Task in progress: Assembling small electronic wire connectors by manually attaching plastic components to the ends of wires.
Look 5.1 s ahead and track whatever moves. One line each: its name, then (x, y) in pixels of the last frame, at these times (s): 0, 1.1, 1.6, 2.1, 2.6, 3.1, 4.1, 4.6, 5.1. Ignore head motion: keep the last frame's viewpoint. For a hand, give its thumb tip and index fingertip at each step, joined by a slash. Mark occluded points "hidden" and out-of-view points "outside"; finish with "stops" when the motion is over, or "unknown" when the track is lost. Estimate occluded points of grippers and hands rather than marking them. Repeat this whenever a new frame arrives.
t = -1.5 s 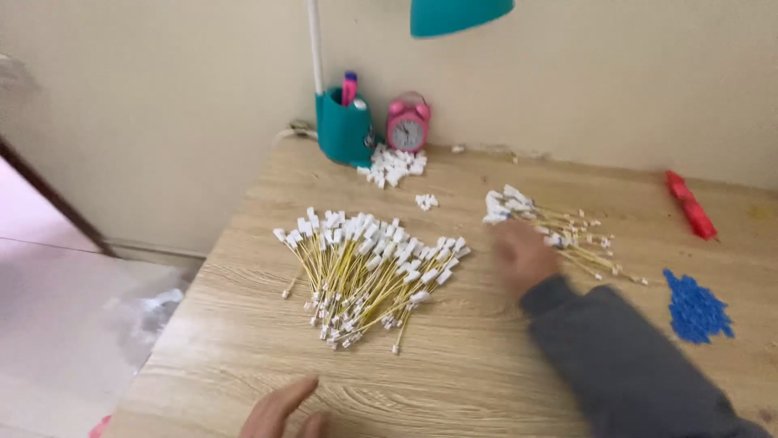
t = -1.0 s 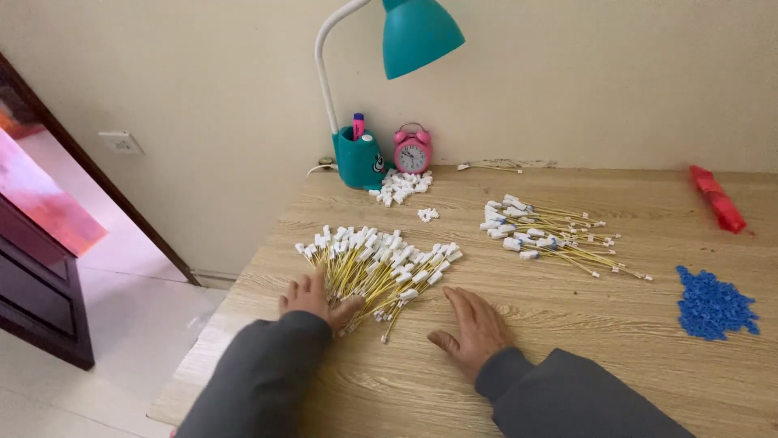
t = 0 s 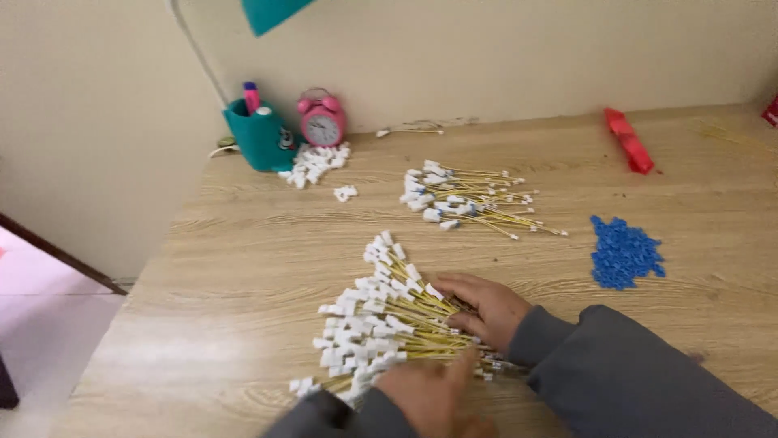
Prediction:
large bundle of yellow wires with white connectors: (389, 326) (307, 312) (282, 312) (250, 292) (244, 271) stops
small bunch of yellow wires with white connectors: hidden (404, 284) (392, 274) (427, 285) (441, 306) stops
pile of yellow wires with blue-and-white connectors: (464, 200) (464, 200) (464, 200) (464, 200) (462, 196) (450, 162) stops
yellow wire with white connector: hidden hidden hidden hidden hidden hidden (482, 285) (456, 252) (478, 267)
left hand: (477, 413)/(470, 344) (335, 369)/(345, 310) (303, 356)/(317, 302) (266, 332)/(283, 291) (330, 354)/(344, 293) (443, 307)/(446, 276) (445, 284)/(451, 269) (422, 268)/(424, 255) (424, 269)/(433, 257)
right hand: (449, 322)/(434, 281) (458, 295)/(459, 291) (364, 299)/(417, 244) (459, 302)/(431, 270) (468, 234)/(463, 232) (518, 213)/(511, 202) (594, 275)/(596, 267) (603, 264)/(598, 259) (589, 268)/(594, 268)

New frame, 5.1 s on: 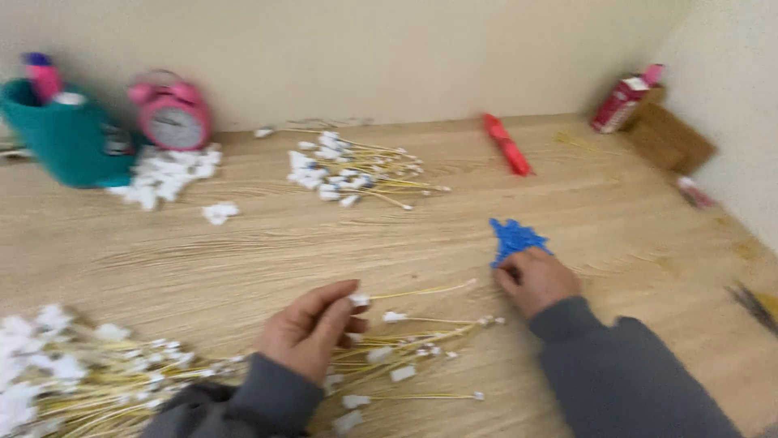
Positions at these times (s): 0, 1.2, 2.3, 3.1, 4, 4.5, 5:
yellow wire with white connector: (407, 293) (381, 257) (375, 266) (376, 260) (341, 222) (343, 248) (343, 248)
yellow wire with white connector: hidden hidden hidden hidden (399, 310) (373, 291) (365, 261)
small blue plastic clip: hidden (359, 282) (355, 284) (344, 281) (319, 235) (311, 263) (311, 263)
left hand: (346, 304)/(354, 287) (334, 299)/(347, 287) (336, 301)/(349, 279) (327, 292)/(341, 275) (312, 241)/(306, 229) (351, 299)/(357, 287) (321, 288)/(322, 274)
right hand: (500, 272)/(503, 270) (367, 290)/(362, 276) (372, 291)/(355, 280) (365, 301)/(349, 271) (400, 312)/(406, 307) (385, 287)/(382, 281) (485, 257)/(488, 263)

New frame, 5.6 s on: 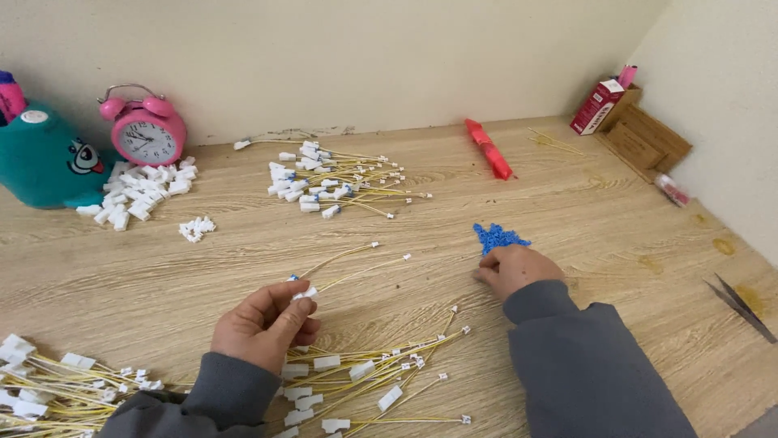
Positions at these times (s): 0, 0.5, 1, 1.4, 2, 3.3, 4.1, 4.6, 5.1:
yellow wire with white connector: (349, 275) (354, 289) (353, 288) (353, 288) (368, 266) (363, 261) (361, 260) (379, 259) (366, 263)
small blue plastic clip: hidden hidden hidden hidden (350, 289) (334, 303) (345, 297) (351, 294) (342, 297)
left hand: (307, 305)/(307, 290) (304, 301)/(312, 290) (303, 300)/(311, 290) (305, 301)/(312, 291) (307, 303)/(318, 287) (322, 313)/(324, 292) (317, 310)/(319, 292) (336, 325)/(335, 299) (330, 323)/(331, 298)
right hand: (477, 270)/(484, 272) (456, 273)/(456, 273) (442, 278)/(450, 264) (442, 274)/(445, 269) (359, 295)/(357, 284) (345, 309)/(337, 291) (355, 308)/(352, 299) (359, 305)/(358, 288) (352, 308)/(344, 290)

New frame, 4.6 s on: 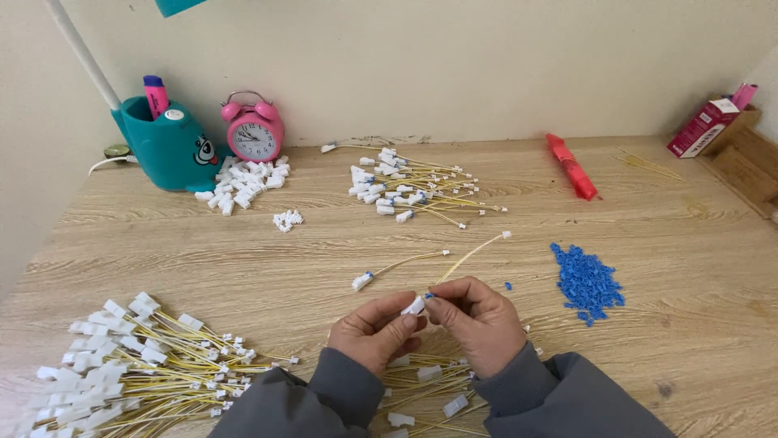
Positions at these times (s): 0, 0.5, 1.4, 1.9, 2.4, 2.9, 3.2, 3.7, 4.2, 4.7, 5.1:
yellow wire with white connector: (455, 266) (444, 268) (450, 283) (421, 246) stops
yellow wire with white connector: hidden hidden hidden hidden hidden (468, 395) (474, 339) (456, 285) (442, 286) (440, 294) (442, 298)
small blue plastic clip: (428, 296) (419, 297) (407, 298) (391, 251) stops
small blue plastic clip: (508, 286) (508, 286) (508, 286) hidden hidden hidden hidden (432, 307) (426, 304) (418, 307) (414, 307)
left hand: (409, 324)/(408, 299) (405, 321)/(405, 297) (396, 305)/(401, 289) (381, 260)/(385, 246) (400, 337)/(407, 317) (463, 419)/(451, 399) (448, 363)/(450, 352) (397, 315)/(412, 306) (402, 319)/(414, 307) (391, 314)/(407, 305) (392, 310)/(405, 303)
right hand: (434, 307)/(434, 291) (431, 309)/(423, 291) (426, 313)/(416, 293) (507, 288)/(512, 279) (514, 269)/(517, 270) (514, 264)/(520, 262) (530, 253)/(526, 248) (437, 317)/(436, 299) (439, 323)/(431, 297) (433, 330)/(422, 304) (430, 334)/(420, 302)

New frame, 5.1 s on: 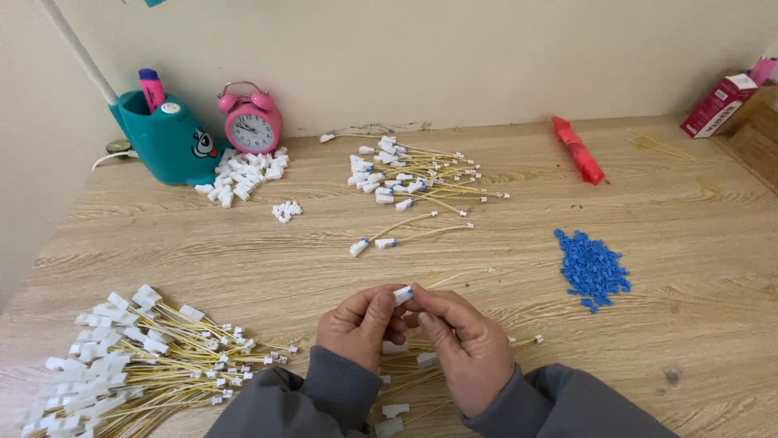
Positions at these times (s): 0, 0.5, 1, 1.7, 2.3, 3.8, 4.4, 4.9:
yellow wire with white connector: (440, 282) (412, 241) (418, 250) stops
yellow wire with white connector: hidden (436, 353) (434, 355) (410, 285) (419, 283) (447, 258) (436, 253) (435, 263)
small blue plastic clip: (410, 292) (387, 256) stops
left hand: (388, 295)/(402, 288) (375, 254)/(379, 257) (405, 330)/(408, 300) (369, 294)/(376, 283) (372, 294)/(381, 282) (379, 296)/(393, 281) (389, 300)/(400, 290) (383, 298)/(395, 285)
right hand: (425, 319)/(415, 286) (427, 351)/(427, 332) (420, 336)/(421, 333) (576, 285)/(571, 278) (561, 277)/(564, 283) (415, 294)/(415, 279) (412, 298)/(408, 281) (409, 297)/(401, 283)

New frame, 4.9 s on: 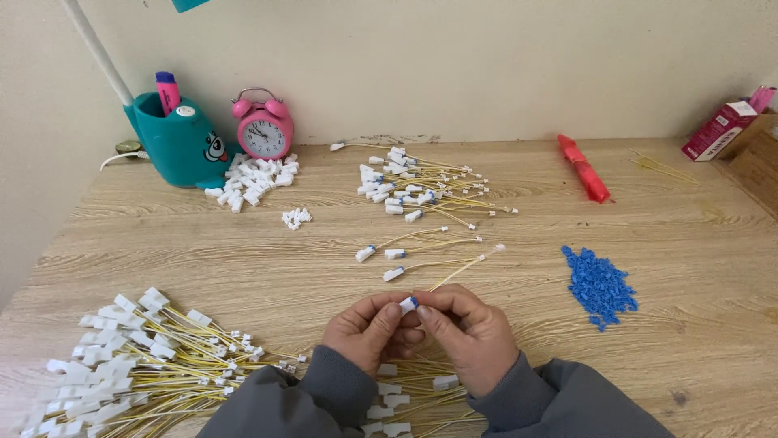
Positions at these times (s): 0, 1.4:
yellow wire with white connector: (449, 277) (407, 264)
small blue plastic clip: (413, 301) (384, 274)
left hand: (396, 311)/(408, 298) (370, 285)/(371, 257)
right hand: (425, 312)/(417, 297) (450, 393)/(441, 366)

